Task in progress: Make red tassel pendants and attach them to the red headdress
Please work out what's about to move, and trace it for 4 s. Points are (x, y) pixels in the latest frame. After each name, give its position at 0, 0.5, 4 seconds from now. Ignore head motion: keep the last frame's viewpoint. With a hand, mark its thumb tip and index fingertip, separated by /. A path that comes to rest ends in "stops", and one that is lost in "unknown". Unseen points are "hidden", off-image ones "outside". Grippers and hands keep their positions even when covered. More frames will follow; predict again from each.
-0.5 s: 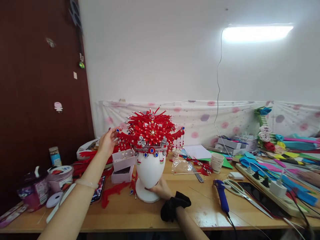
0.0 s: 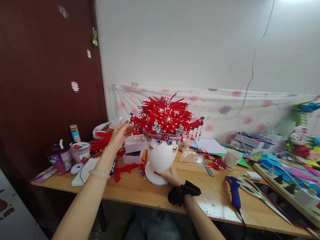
left hand: (130, 120)/(131, 122) (139, 123)/(137, 121) (166, 169)/(154, 155)

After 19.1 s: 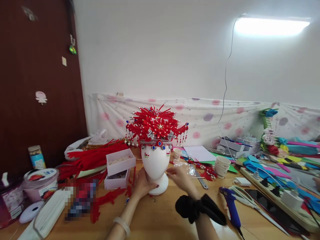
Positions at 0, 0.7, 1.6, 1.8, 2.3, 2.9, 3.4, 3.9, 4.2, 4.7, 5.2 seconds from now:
right hand: (165, 170)/(166, 165) (177, 136)/(181, 136) (178, 135)/(184, 135) (179, 136)/(185, 137) (178, 138)/(184, 138) (181, 136)/(183, 136) (190, 138)/(187, 138) (177, 135)/(178, 136) (176, 137)/(180, 137) (177, 137)/(179, 136) (177, 140)/(179, 138)

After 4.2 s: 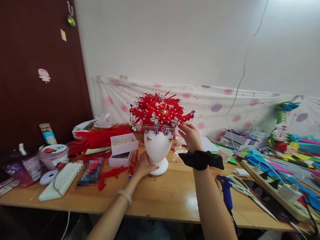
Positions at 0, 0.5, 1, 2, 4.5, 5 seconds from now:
left hand: (156, 167)/(150, 153) (157, 167)/(151, 153) (157, 168)/(152, 151) (157, 167)/(150, 152) (95, 170)/(92, 166) (148, 163)/(141, 151)
right hand: (179, 124)/(184, 125) (181, 124)/(184, 123) (180, 127)/(183, 126) (179, 124)/(182, 123) (150, 159)/(156, 145) (150, 158)/(154, 148)

